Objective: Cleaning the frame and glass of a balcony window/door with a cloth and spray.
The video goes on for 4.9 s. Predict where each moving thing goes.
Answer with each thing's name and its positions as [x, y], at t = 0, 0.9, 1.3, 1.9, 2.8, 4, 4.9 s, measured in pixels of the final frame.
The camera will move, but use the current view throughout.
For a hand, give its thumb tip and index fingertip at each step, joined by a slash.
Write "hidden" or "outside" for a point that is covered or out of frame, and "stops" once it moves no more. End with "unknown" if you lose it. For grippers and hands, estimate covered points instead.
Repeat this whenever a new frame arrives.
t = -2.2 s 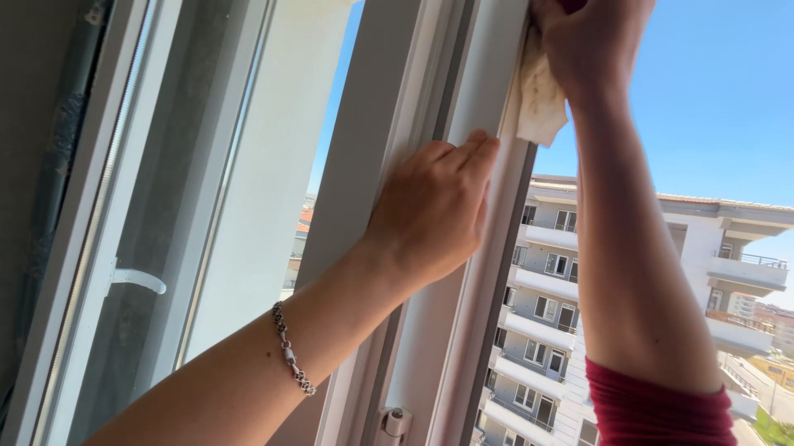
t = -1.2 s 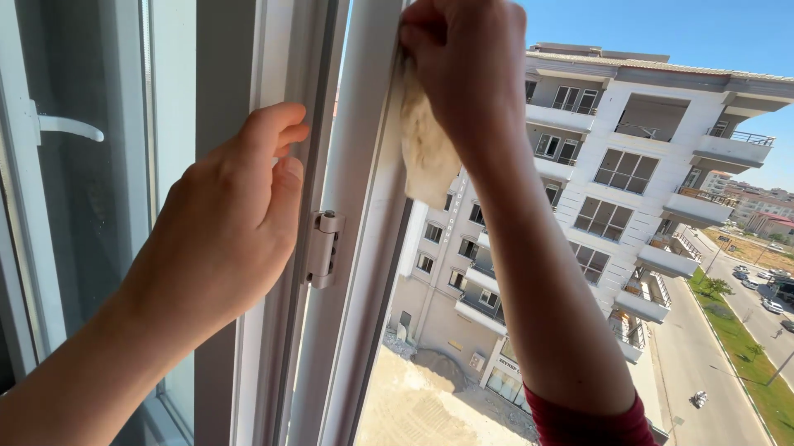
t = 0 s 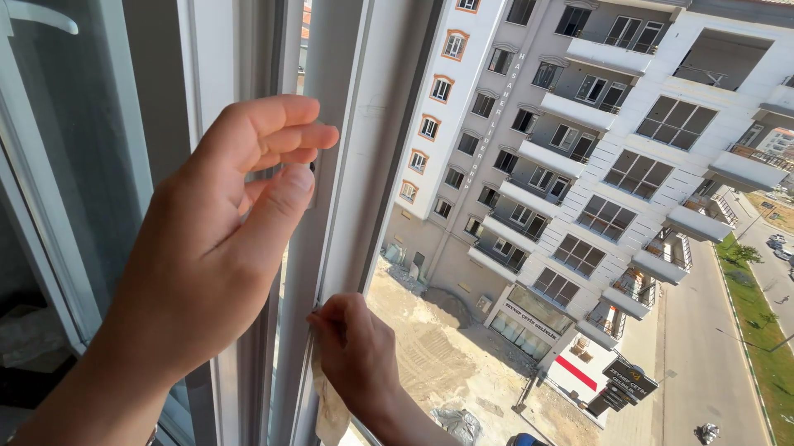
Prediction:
stained white cleaning cloth: [329, 403] outside outside outside outside outside outside
left hand: [303, 165]/[306, 112] [297, 383]/[295, 341] outside outside outside outside outside
right hand: [317, 313]/[334, 304] outside outside/[399, 438] outside outside outside outside

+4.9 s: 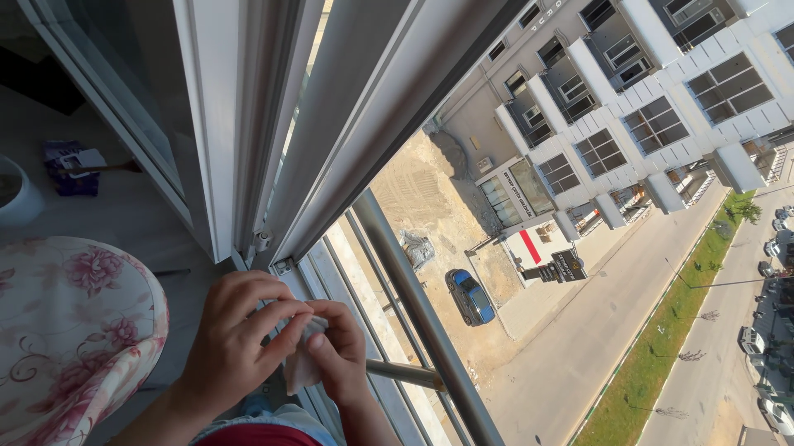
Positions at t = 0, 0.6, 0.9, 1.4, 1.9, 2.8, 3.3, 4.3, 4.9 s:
stained white cleaning cloth: [304, 357] [332, 237] [326, 222] [321, 207] [330, 207] [343, 234] [298, 284] [279, 307] [300, 328]
left hand: [307, 323]/[303, 309] [297, 221]/[293, 201] [283, 213]/[280, 198] [267, 209]/[266, 191] [260, 206]/[259, 187] [317, 234]/[317, 217] [289, 267]/[288, 253] [241, 326]/[240, 314] [248, 349]/[250, 335]
right hand: [318, 331]/[315, 314] [342, 189]/[344, 187] [338, 171]/[344, 168] [341, 156]/[346, 144] [352, 153]/[357, 148] [374, 195]/[378, 199] [317, 234]/[314, 240] [288, 279]/[292, 277] [305, 306]/[314, 305]

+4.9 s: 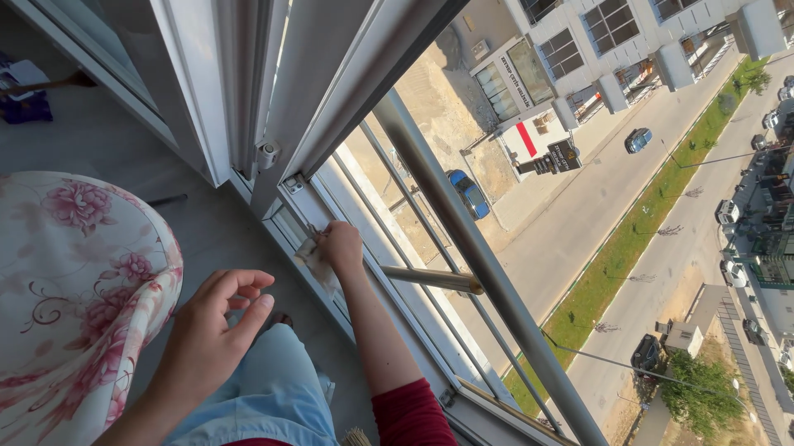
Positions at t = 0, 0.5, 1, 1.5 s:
stained white cleaning cloth: [315, 260] [388, 372] [408, 420] outside
left hand: [268, 300]/[267, 284] [314, 347]/[314, 331] [387, 379]/[387, 366] outside
right hand: [317, 238]/[326, 237] [394, 355]/[400, 350] [424, 401]/[425, 398] outside

